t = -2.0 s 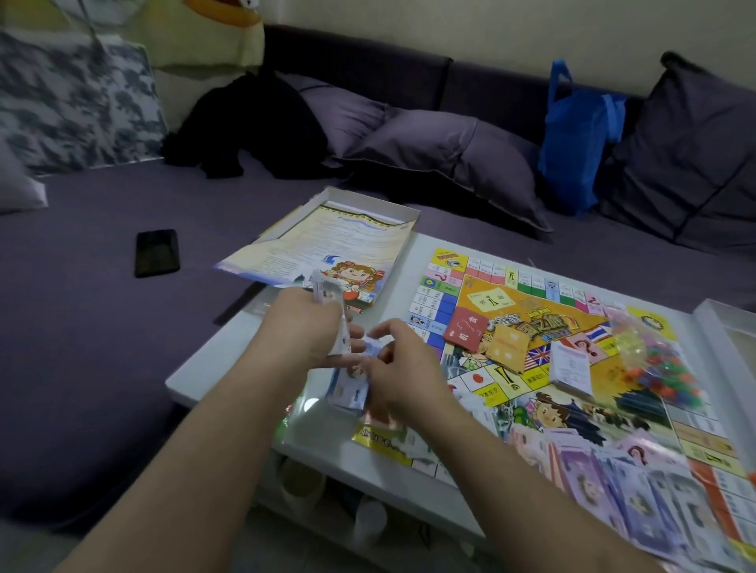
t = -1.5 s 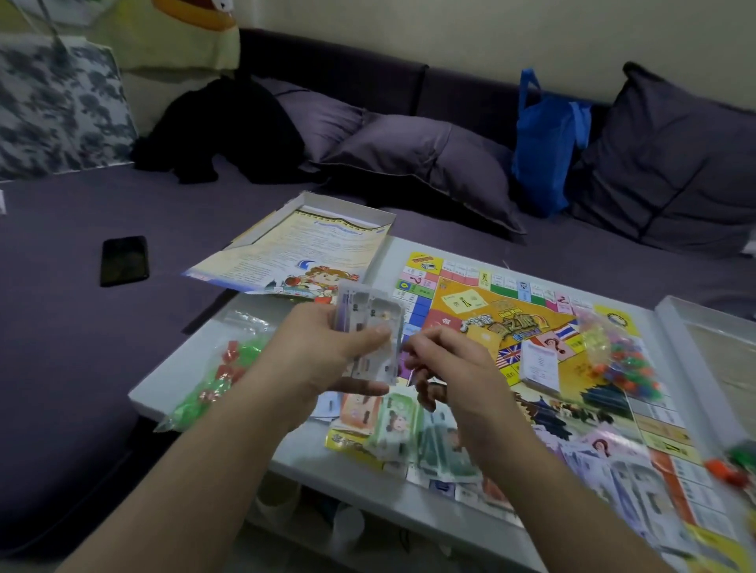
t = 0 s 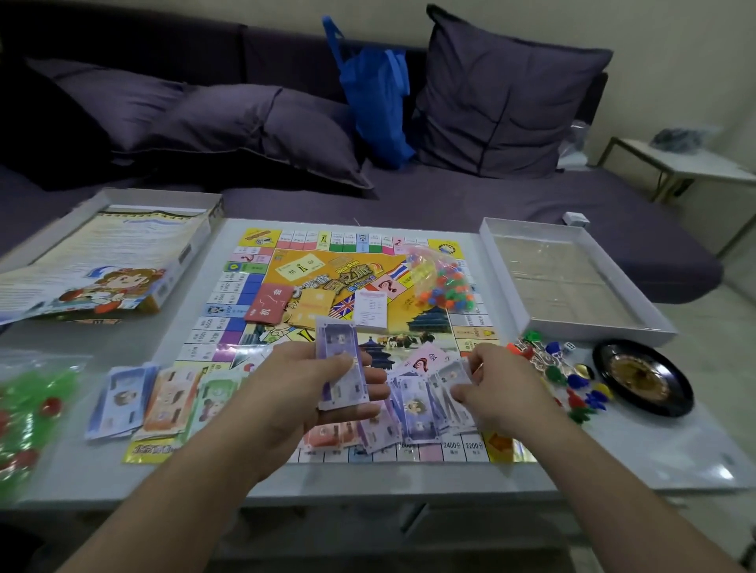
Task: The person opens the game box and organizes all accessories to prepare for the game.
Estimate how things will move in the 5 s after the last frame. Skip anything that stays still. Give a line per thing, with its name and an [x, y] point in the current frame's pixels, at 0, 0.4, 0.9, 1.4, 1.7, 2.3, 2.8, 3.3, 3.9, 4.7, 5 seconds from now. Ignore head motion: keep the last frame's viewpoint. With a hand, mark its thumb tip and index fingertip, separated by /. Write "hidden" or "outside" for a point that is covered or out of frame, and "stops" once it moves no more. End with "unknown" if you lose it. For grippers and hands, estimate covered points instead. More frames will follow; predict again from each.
stack of play money: [340, 363] [352, 370] [339, 363] [339, 367] [324, 356] [317, 357] [317, 358] [321, 362] [341, 365] [335, 364] [294, 351]
blue-violet play banknotes: [340, 363] [363, 370] [379, 367] [401, 359] [436, 373] [410, 407] [412, 405] [412, 406] [415, 414] stops
pink-purple play banknotes: hidden hidden [325, 352] [340, 367] [324, 358] [317, 359] [318, 360] [321, 364] [373, 367] [382, 371] [396, 378]
red play banknotes: hidden hidden hidden hidden hidden hidden hidden hidden hidden [340, 355] [295, 351]
left hand: [346, 361]/[363, 363] [369, 372]/[378, 373] [360, 362]/[371, 364] [353, 357]/[364, 366] [334, 347]/[343, 348] [328, 345]/[339, 345] [329, 345]/[340, 345] [332, 350]/[340, 349] [350, 368]/[367, 369] [360, 375]/[365, 375] [303, 346]/[310, 349]
right hand: [450, 385]/[468, 375] [396, 353]/[399, 358] [379, 349]/[373, 349] [404, 349]/[400, 347] [427, 362]/[437, 352] [415, 457]/[390, 350] [413, 444]/[387, 349] [424, 436]/[389, 351] [383, 353]/[387, 365] [385, 360]/[380, 357] [395, 366]/[400, 368]

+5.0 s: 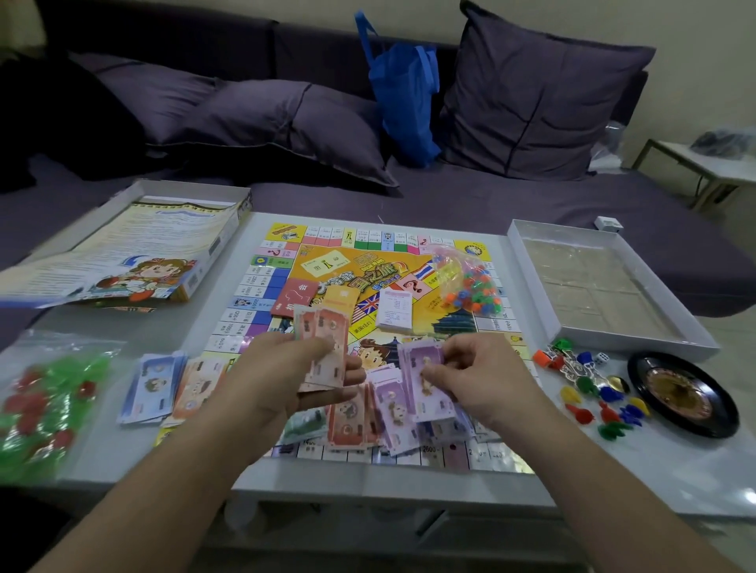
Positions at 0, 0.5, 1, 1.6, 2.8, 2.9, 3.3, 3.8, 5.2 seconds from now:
stack of play money: [323, 347] [344, 356] [345, 356] [283, 348] [298, 348] [274, 345] [225, 341] [199, 338] [253, 371]
pink-purple play banknotes: [426, 380] [393, 413] stops
red play banknotes: [325, 347] [354, 357] [388, 362] [365, 396] [335, 423] stops
teal play banknotes: hidden hidden [329, 336] [284, 348] [340, 364] [340, 358] [306, 395] [294, 406] [288, 411]
green play banknotes: hidden hidden hidden hidden [285, 338] [267, 345] [215, 341] [183, 339] [244, 371]
left hand: [332, 343]/[338, 347] [353, 357]/[361, 358] [360, 359]/[368, 357] [291, 350]/[304, 347] [305, 341]/[312, 352] [282, 333]/[294, 347] [228, 338]/[250, 343] [199, 338]/[223, 339] [252, 370]/[254, 365]
right hand: [422, 368]/[427, 370] [400, 370]/[395, 360] [386, 349]/[386, 353] [364, 379]/[372, 357] [344, 341]/[343, 345] [350, 340]/[350, 345] [303, 368]/[313, 353] [296, 456]/[277, 343] [336, 390]/[310, 383]

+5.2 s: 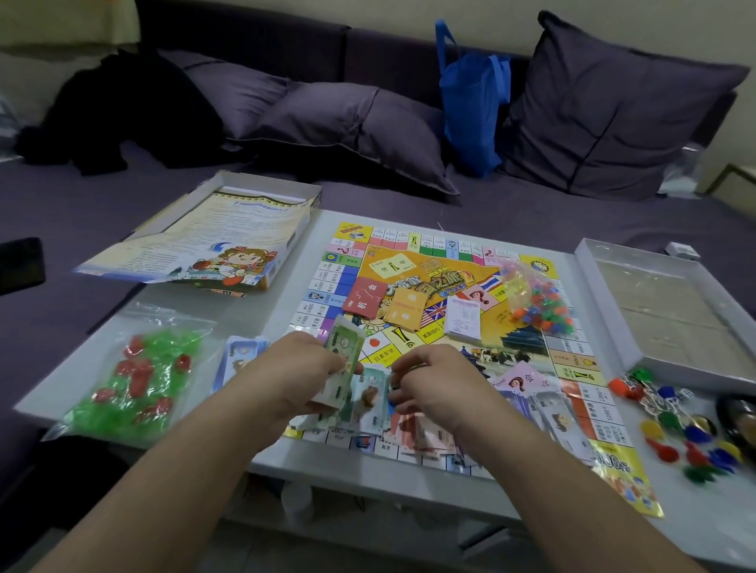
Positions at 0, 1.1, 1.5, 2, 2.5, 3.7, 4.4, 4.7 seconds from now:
stack of play money: [339, 364] [335, 349] [263, 321] [279, 332] [257, 333] [286, 333] [217, 311] [215, 312]
green play banknotes: [339, 364] [376, 362] [320, 385] [306, 395] [302, 394] [318, 396] stops
orange play banknotes: hidden [336, 351] [266, 322] [282, 333] [260, 334] [305, 340] [315, 343] [278, 377]
left hand: [338, 363]/[339, 359] [331, 347]/[338, 355] [259, 315]/[270, 314] [286, 333]/[287, 334] [263, 328]/[268, 328] [308, 337]/[307, 334] [230, 306]/[242, 315] [227, 306]/[240, 316]
right hand: [416, 393]/[391, 382] [384, 345]/[383, 349] [333, 360]/[336, 345] [329, 318]/[325, 329] [287, 431]/[297, 336] [323, 330]/[331, 330] [326, 330]/[325, 332] [288, 353]/[296, 332]

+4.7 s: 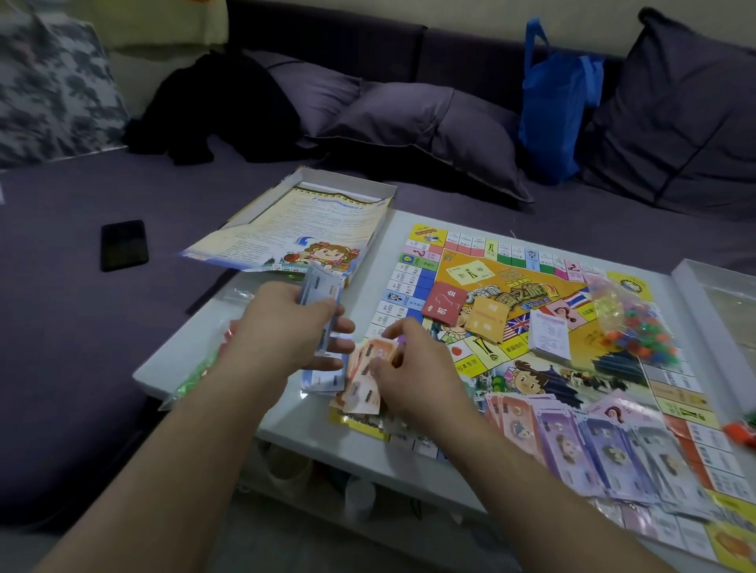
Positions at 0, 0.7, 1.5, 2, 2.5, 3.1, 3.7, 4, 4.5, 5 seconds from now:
stack of play money: [320, 306] [350, 335] [345, 347] [343, 346] [341, 345] [324, 357] [324, 357] [324, 357] [324, 357] hidden
blue-violet play banknotes: [618, 460] [618, 460] [618, 460] [618, 460] [618, 460] [619, 461] [620, 463] [621, 468] [632, 460] [588, 453]
left hand: [330, 301]/[340, 312] [353, 317]/[360, 325] [349, 357]/[315, 339] [339, 361]/[321, 339] [337, 363]/[323, 337] [544, 436]/[546, 386] [677, 526]/[662, 397] [670, 517]/[669, 415] [722, 482]/[735, 442] outside
right hand: [377, 353]/[385, 333] [372, 320]/[375, 332] [421, 338]/[418, 333] [445, 350]/[437, 344] [442, 360]/[433, 358] [608, 445]/[574, 382] [691, 516]/[661, 396] [695, 522]/[659, 408] [742, 528]/[705, 425] outside

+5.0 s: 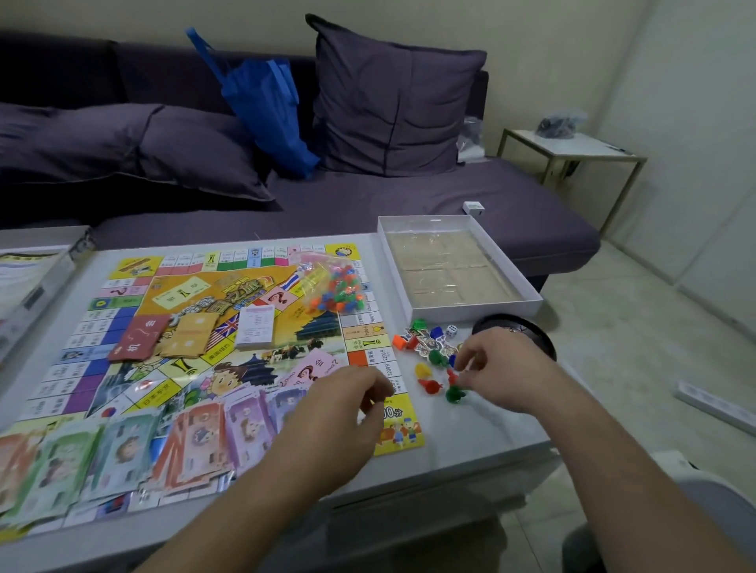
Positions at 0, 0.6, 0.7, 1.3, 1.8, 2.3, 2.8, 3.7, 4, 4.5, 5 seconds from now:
grey play banknotes: [352, 405] [382, 403] stops
green star-shaped token: [455, 395] [510, 405] [520, 404] [527, 406] stops
red plastic token: [452, 378] [469, 388] [471, 390] [489, 401] [479, 400] [470, 400] [471, 401] [471, 407] [473, 406] [477, 426] [486, 411]
red plastic pawn: [431, 386] hidden hidden hidden hidden hidden hidden hidden hidden [469, 394] [473, 395]
blue star-shaped token: [473, 375] [473, 375] [473, 375] [473, 375] [471, 378] [471, 373] [473, 368] [472, 374] [479, 365] [485, 376] [490, 386]
left hand: [383, 398]/[397, 385] [455, 391]/[463, 392] [475, 392]/[481, 391] [494, 407]/[491, 397] [458, 380]/[466, 363] [458, 390]/[464, 374] [482, 407]/[472, 375] [481, 394]/[483, 378] [481, 404]/[483, 387] [483, 437]/[476, 421] [502, 405]/[502, 379]
right hand: [456, 378]/[456, 373] [516, 405]/[513, 400] [524, 405]/[524, 399] [548, 390]/[524, 377] [489, 379]/[470, 366] [491, 377]/[466, 359] [496, 378]/[480, 368] [471, 378]/[464, 366] [479, 367]/[477, 359] [482, 382]/[469, 365] [505, 355]/[491, 355]

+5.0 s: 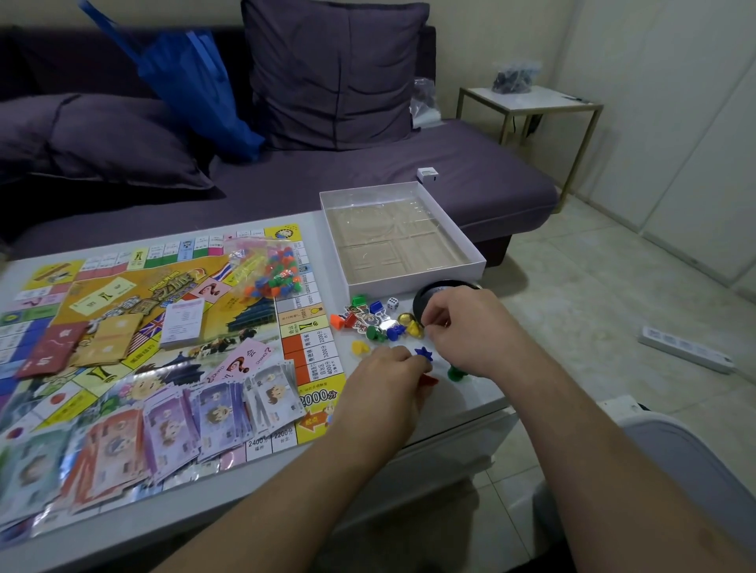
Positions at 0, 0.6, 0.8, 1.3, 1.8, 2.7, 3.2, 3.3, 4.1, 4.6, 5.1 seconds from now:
blue plastic pawn: [395, 332] [394, 333] [394, 333] [394, 333] [398, 340] [403, 351] stops
green plastic pawn: [374, 333] [374, 333] [375, 333] [375, 334] [375, 334] [447, 347] [489, 354] [483, 361] hidden hidden hidden
yellow plastic token: [360, 347] hidden hidden hidden hidden [369, 359] [388, 365] [392, 367] stops
yellow plastic pawn: [412, 328] [412, 328] [412, 328] [412, 328] [412, 328] [412, 328] [412, 328] [412, 328] [415, 329] [406, 323] [398, 317]
left hand: [434, 374]/[436, 347] [364, 336]/[374, 327] [395, 313]/[401, 325] [372, 334]/[374, 321] [362, 335]/[368, 327] [371, 354]/[374, 344] [389, 363]/[394, 348] [393, 363]/[396, 349] [346, 332]/[358, 312] [404, 321]/[409, 325] [375, 316]/[379, 321]
right hand: [437, 322]/[423, 324] [398, 323]/[397, 324] [405, 320]/[402, 319] [396, 322]/[395, 324] [384, 323]/[381, 320] [408, 312]/[419, 305] [502, 361]/[489, 350] [493, 368]/[478, 354] [437, 330]/[412, 317] [435, 323]/[417, 319] [412, 321]/[390, 301]

